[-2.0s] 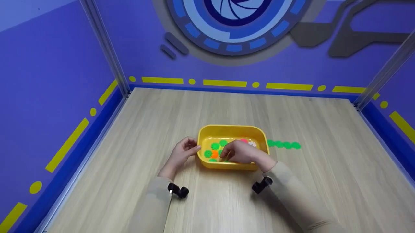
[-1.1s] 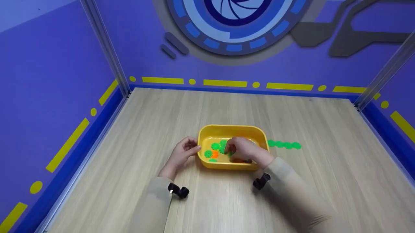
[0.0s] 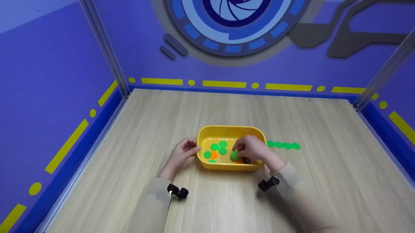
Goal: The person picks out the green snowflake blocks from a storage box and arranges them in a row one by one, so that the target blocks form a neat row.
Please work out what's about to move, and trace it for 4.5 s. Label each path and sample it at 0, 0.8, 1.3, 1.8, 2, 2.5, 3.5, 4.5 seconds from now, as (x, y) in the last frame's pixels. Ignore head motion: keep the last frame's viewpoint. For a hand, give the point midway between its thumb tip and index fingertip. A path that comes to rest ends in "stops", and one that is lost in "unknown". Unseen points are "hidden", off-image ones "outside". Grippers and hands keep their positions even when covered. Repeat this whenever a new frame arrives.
green snowflake block: (234, 155) (245, 149) (257, 143) (276, 137) (284, 136) (297, 138) (304, 146) (305, 147)
right hand: (237, 156) (250, 148) (262, 142) (280, 136) (288, 135) (302, 137) (310, 146) (308, 139)

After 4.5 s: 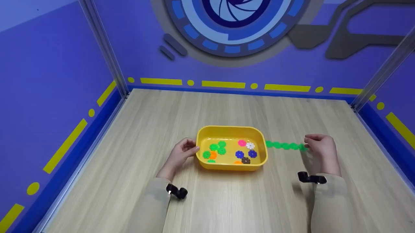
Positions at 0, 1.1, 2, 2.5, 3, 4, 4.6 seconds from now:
green snowflake block: (211, 161) (211, 161) (211, 161) (211, 161) (211, 161) (225, 158) (225, 157)
right hand: (307, 139) (265, 136) (231, 150) (217, 161) (212, 164) (229, 160) (229, 158)

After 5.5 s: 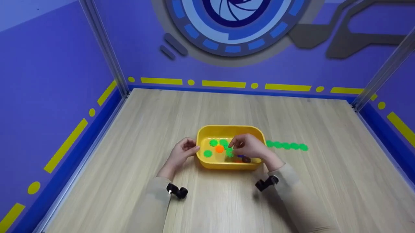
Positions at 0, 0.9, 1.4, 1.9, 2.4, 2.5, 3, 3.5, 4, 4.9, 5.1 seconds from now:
green snowflake block: (230, 153) (259, 141) (291, 133) (307, 135) (313, 141) (312, 143) (313, 147) stops
right hand: (234, 152) (263, 141) (295, 132) (312, 135) (317, 142) (318, 143) (318, 148) (318, 147) (321, 147) (308, 134) (302, 131)

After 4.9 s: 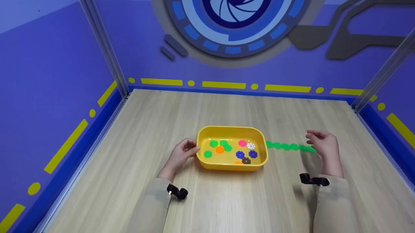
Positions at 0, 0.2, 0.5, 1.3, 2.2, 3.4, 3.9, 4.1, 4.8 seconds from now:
green snowflake block: (228, 148) (228, 148) (228, 148) (228, 148) (228, 148) (228, 149) (229, 150) (230, 150) (236, 146)
right hand: (308, 134) (302, 132) (288, 129) (258, 133) (232, 146) (230, 152) (231, 153) (231, 152) (238, 148)

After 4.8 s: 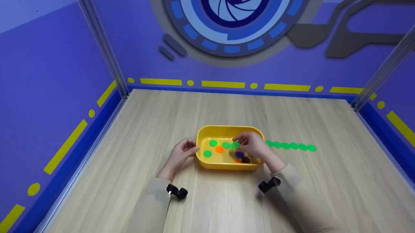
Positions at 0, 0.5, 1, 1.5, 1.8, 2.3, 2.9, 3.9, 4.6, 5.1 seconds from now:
green snowflake block: (235, 145) (245, 141) (260, 135) (287, 129) (301, 130) (315, 134) (322, 142) (321, 148) stops
right hand: (237, 147) (247, 143) (262, 136) (290, 130) (303, 130) (316, 135) (324, 144) (327, 147) (328, 140) (309, 129)

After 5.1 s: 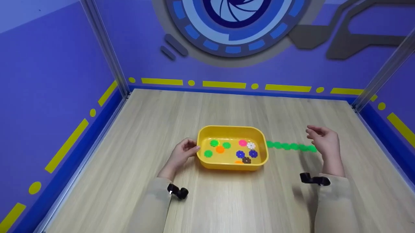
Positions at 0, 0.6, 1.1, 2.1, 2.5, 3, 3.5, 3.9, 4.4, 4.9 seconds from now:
green snowflake block: (208, 153) (208, 153) (208, 153) (208, 153) (208, 153) (208, 155) (209, 155) (212, 154) (216, 152) (221, 149)
right hand: (309, 130) (280, 128) (249, 134) (214, 150) (210, 155) (209, 157) (210, 157) (213, 156) (217, 153) (223, 151)

